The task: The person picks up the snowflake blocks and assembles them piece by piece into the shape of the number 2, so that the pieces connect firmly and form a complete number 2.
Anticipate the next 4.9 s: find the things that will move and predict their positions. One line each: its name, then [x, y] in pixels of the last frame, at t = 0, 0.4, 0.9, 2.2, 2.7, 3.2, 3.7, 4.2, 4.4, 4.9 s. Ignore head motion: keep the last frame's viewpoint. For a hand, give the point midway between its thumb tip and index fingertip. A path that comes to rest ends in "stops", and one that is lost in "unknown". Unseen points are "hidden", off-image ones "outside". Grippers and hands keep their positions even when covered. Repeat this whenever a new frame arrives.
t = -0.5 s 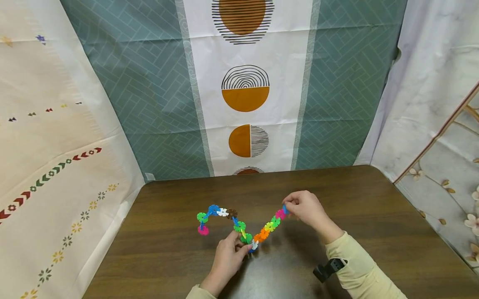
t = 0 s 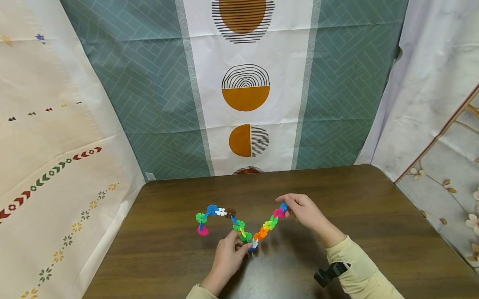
right hand: [277, 201] [277, 202] [279, 201] [277, 208] [279, 208] stops

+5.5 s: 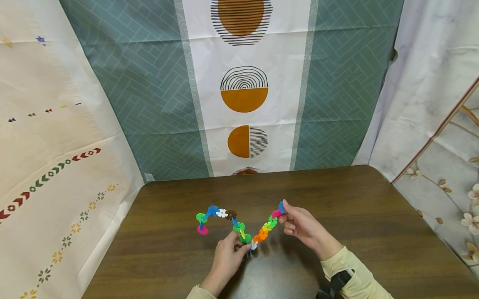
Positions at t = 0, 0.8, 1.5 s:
right hand: [279, 210] [281, 210] [292, 222]

